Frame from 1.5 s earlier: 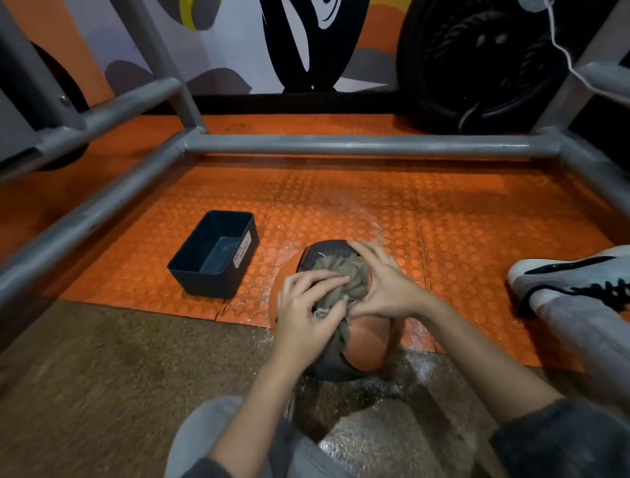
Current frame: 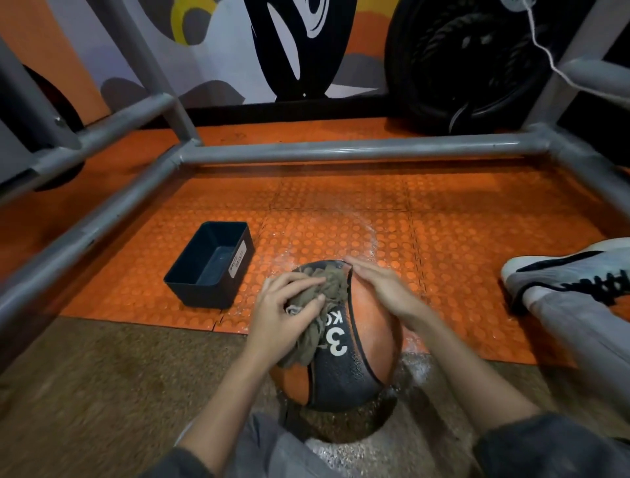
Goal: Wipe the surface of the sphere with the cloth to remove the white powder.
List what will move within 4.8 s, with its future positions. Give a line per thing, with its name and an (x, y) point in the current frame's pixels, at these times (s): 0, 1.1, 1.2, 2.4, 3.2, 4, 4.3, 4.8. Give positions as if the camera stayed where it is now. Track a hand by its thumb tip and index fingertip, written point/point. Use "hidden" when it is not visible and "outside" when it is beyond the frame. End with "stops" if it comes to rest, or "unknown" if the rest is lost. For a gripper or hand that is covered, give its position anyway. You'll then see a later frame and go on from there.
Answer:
orange and black 3 kg medicine ball: (333, 335) (326, 318) (322, 314) (325, 305) (331, 302) (333, 311) (333, 312) (335, 318)
gray-green cloth: (315, 310) (307, 262) (306, 272) (314, 260) (348, 323) (338, 290) (358, 280) (358, 295)
left hand: (326, 295)/(328, 275) (306, 244)/(308, 235) (305, 257)/(306, 245) (313, 241)/(310, 231) (364, 343)/(360, 319) (332, 251)/(319, 244) (304, 252)/(302, 247) (314, 267)/(309, 255)
right hand: (349, 265)/(340, 254) (329, 256)/(325, 241) (327, 248)/(322, 239) (338, 240)/(327, 238) (351, 238)/(336, 235) (332, 252)/(334, 243) (353, 284)/(355, 266) (354, 285)/(348, 266)

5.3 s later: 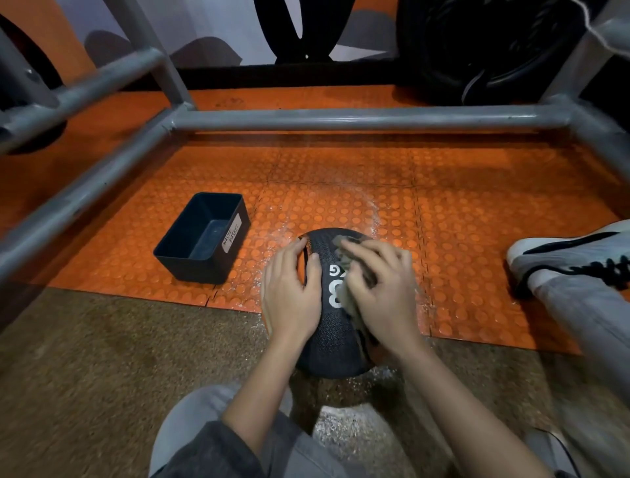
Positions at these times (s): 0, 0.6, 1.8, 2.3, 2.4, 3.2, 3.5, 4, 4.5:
orange and black 3 kg medicine ball: (337, 303) (342, 307) (354, 304) (345, 294) (344, 294) (353, 298) (353, 300) (359, 303) (352, 301)
gray-green cloth: (354, 279) (393, 270) (414, 261) (346, 264) (361, 247) (375, 256) (371, 261) (386, 275) (398, 272)
left hand: (315, 254)/(307, 237) (330, 261)/(322, 240) (336, 237)/(343, 240) (311, 226)/(320, 220) (315, 225)/(323, 221) (338, 225)/(346, 220) (341, 228)/(350, 222) (372, 230)/(381, 226) (335, 238)/(330, 222)
right hand: (353, 261)/(342, 236) (373, 232)/(364, 228) (386, 225)/(377, 226) (346, 237)/(340, 234) (353, 209)/(344, 215) (383, 227)/(372, 227) (374, 231)/(365, 234) (385, 239)/(377, 239) (405, 233)/(391, 237)

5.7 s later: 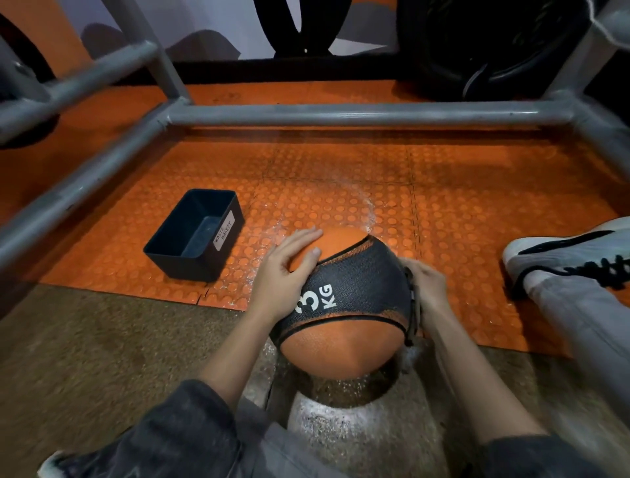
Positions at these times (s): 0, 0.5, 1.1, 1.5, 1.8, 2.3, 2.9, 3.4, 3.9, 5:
orange and black 3 kg medicine ball: (341, 302) (332, 301) (371, 292) (376, 277) (375, 278) (370, 281) (361, 279) (352, 284) (352, 281) (358, 269)
gray-green cloth: (413, 301) (390, 277) (424, 259) (373, 290) (417, 249) (407, 252) (400, 258) (411, 299) (411, 301) (396, 249)
left hand: (319, 244)/(324, 226) (315, 244)/(319, 228) (365, 242)/(372, 219) (373, 208)/(381, 202) (369, 209)/(375, 201) (368, 220)/(373, 210) (338, 211)/(347, 203) (334, 214)/(321, 210) (333, 211)/(320, 210) (357, 224)/(372, 199)
right hand: (401, 262)/(393, 261) (385, 234)/(376, 232) (414, 215)/(401, 213) (372, 274)/(370, 265) (417, 210)/(406, 211) (410, 213)/(400, 213) (406, 220)/(394, 217) (426, 262)/(422, 252) (426, 264)/(418, 261) (389, 209)/(379, 207)

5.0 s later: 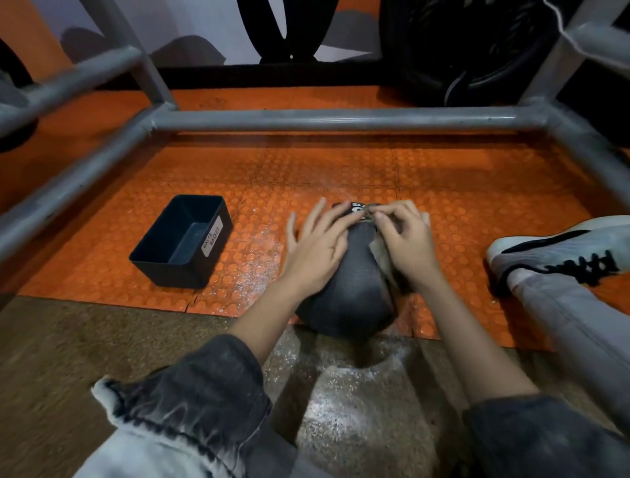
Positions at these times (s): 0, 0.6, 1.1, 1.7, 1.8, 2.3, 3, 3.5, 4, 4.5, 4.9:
orange and black 3 kg medicine ball: (348, 271) (346, 270) (345, 274) (339, 289) (340, 290) (336, 289) (336, 283) (336, 283) (336, 284) (338, 285) (345, 293)
gray-green cloth: (384, 251) (383, 237) (402, 248) (392, 282) (405, 284) (399, 296) (389, 293) (385, 289) (387, 299) (387, 296) (413, 318)
left hand: (345, 227)/(359, 202) (347, 224)/(353, 206) (344, 237)/(353, 217) (346, 224)/(342, 211) (344, 225)/(341, 212) (340, 223)/(336, 213) (340, 214)/(330, 206) (340, 213)/(325, 205) (333, 214)/(319, 206) (341, 219)/(328, 208) (344, 238)/(347, 223)
right hand: (376, 212)/(366, 211) (371, 198)/(364, 201) (383, 203)/(377, 211) (399, 235)/(390, 237) (402, 241)/(394, 241) (410, 254)/(403, 251) (408, 261)/(399, 255) (404, 254)/(397, 249) (406, 268)/(400, 262) (408, 256)/(396, 253) (409, 269)/(401, 273)

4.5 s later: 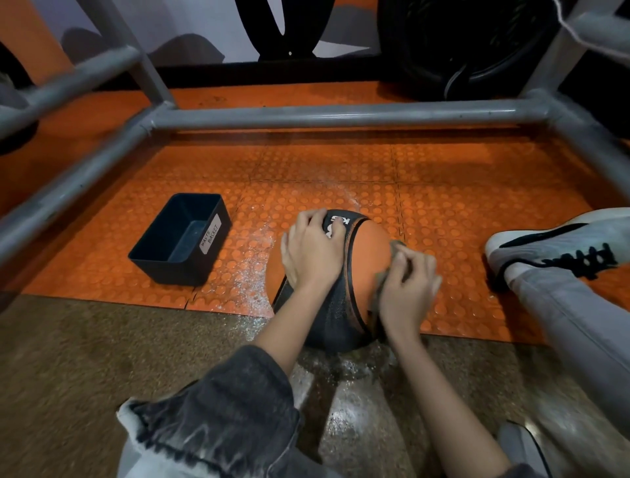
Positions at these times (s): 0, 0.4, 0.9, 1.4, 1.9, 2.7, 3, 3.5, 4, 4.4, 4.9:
orange and black 3 kg medicine ball: (333, 281) (339, 289) (340, 299) (346, 307) (349, 308) (353, 306) (355, 306) (350, 303) (343, 307) (343, 302) (365, 299)
gray-green cloth: (382, 291) (409, 313) (409, 279) (385, 283) (359, 291) (367, 282) (392, 284) (368, 300) (309, 280) (280, 281) (335, 264)
left hand: (334, 214)/(323, 204) (337, 234)/(341, 219) (350, 261)/(355, 239) (331, 257)/(330, 235) (331, 257)/(334, 234) (322, 252)/(336, 234) (346, 253)/(345, 232) (367, 276)/(361, 241) (306, 244)/(313, 240) (271, 269)/(271, 251) (352, 250)/(353, 236)
right hand: (402, 251)/(391, 248) (406, 265)/(397, 268) (394, 231)/(386, 235) (374, 229)/(367, 235) (351, 253)/(348, 252) (364, 241)/(359, 243) (393, 231)/(375, 234) (404, 218)/(386, 203) (357, 244)/(347, 232) (362, 237)/(349, 222) (391, 232)/(378, 220)

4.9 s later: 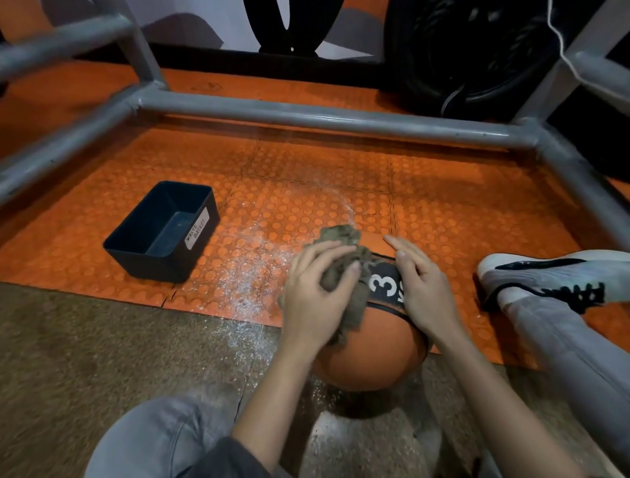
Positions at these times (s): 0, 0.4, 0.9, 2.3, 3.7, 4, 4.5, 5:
orange and black 3 kg medicine ball: (364, 313) (358, 313) (358, 313) (370, 302) (361, 290) (359, 295) (353, 305) (353, 306)
gray-green cloth: (340, 276) (311, 274) (298, 284) (330, 280) (293, 270) (325, 266) (302, 267) (335, 286)
left hand: (359, 263)/(360, 247) (314, 249)/(323, 243) (296, 256)/(302, 244) (334, 250)/(344, 240) (292, 245)/(299, 232) (330, 246)/(337, 228) (316, 232)/(325, 225) (353, 267)/(364, 254)
right hand: (397, 246)/(383, 232) (390, 249)/(376, 234) (397, 246)/(381, 234) (417, 239)/(401, 227) (427, 255)/(416, 252) (406, 237)/(406, 230) (396, 257)/(386, 237) (392, 252)/(382, 234)

